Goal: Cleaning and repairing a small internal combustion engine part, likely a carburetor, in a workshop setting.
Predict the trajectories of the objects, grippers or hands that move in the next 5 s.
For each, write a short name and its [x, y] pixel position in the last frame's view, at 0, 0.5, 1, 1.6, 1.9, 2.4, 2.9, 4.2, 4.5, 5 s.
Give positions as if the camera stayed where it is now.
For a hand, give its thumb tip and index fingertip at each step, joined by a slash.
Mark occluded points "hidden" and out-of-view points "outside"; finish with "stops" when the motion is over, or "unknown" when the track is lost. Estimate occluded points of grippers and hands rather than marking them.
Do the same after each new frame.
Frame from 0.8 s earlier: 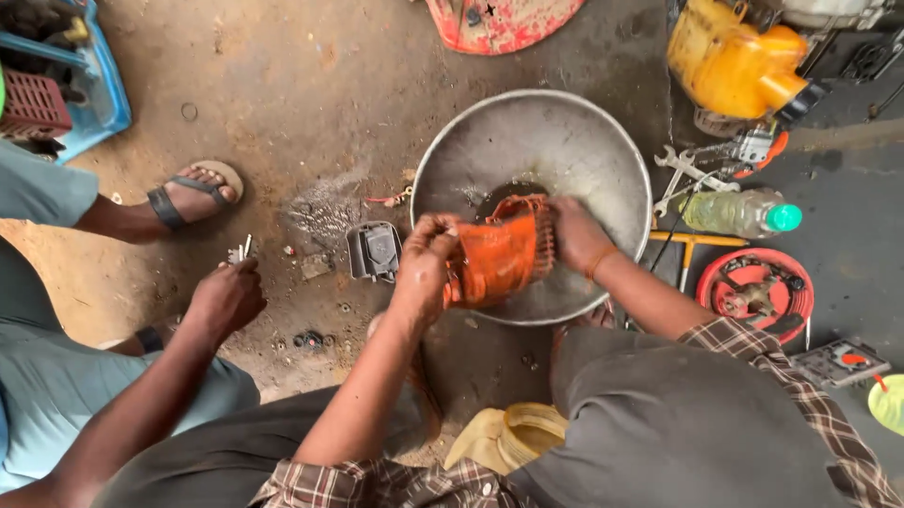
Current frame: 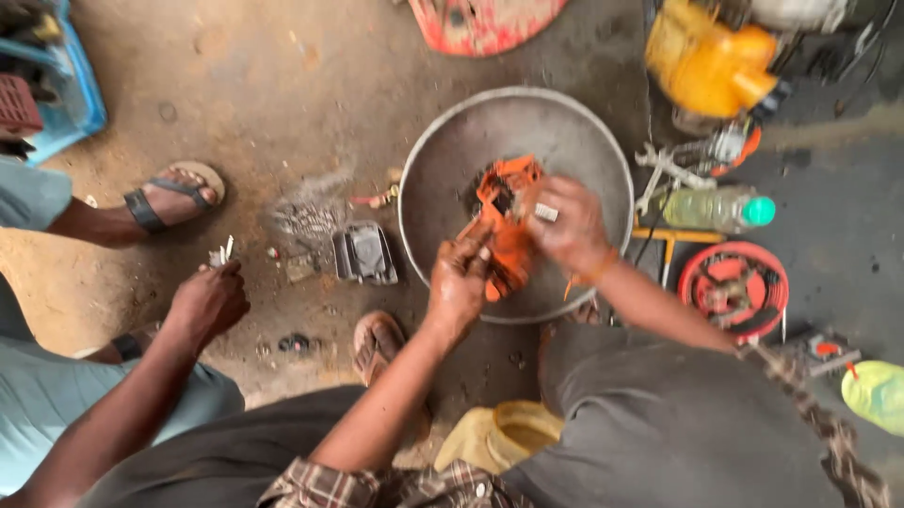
orange plastic engine cover: [506, 226] [510, 223] [509, 222] [509, 225] [500, 218] [514, 211] [511, 214] [535, 226] [526, 236] [522, 243]
small cleaning brush: [540, 212] [553, 203] [547, 209] [546, 227] [545, 236] [543, 250] [555, 241] [574, 201] [561, 226] [563, 214]
left hand: [486, 244]/[490, 219] [482, 242]/[493, 217] [471, 247]/[491, 219] [455, 227]/[461, 220] [443, 229]/[454, 218] [470, 244]/[477, 244] [476, 249]/[486, 242] [522, 247]/[539, 240] [515, 244]/[532, 226] [508, 280]/[525, 265]
right hand: [527, 211]/[526, 204] [536, 204]/[533, 198] [534, 215]/[531, 200] [571, 222]/[561, 194] [550, 229]/[543, 212] [538, 258]/[526, 247] [556, 244]/[545, 230] [557, 207]/[559, 201] [544, 235]/[541, 225] [532, 239]/[543, 223]

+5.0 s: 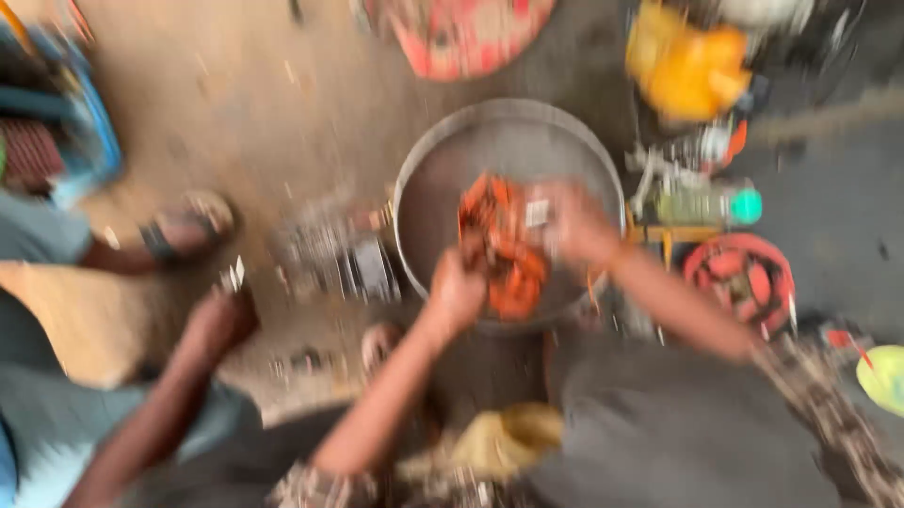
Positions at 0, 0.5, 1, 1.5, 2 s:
orange plastic engine cover: [501, 247] [488, 219] [471, 195] [478, 195] [498, 207]
small cleaning brush: [534, 214] [520, 234] [510, 235] [509, 253] hidden
left hand: [491, 284]/[506, 268] [471, 226]/[485, 224] [470, 214]/[473, 210] [451, 215]/[456, 211] [473, 230]/[467, 217]
right hand: [506, 242]/[518, 226] [507, 236]/[501, 223] [496, 244]/[495, 231] [502, 256]/[492, 245] [520, 320]/[495, 310]

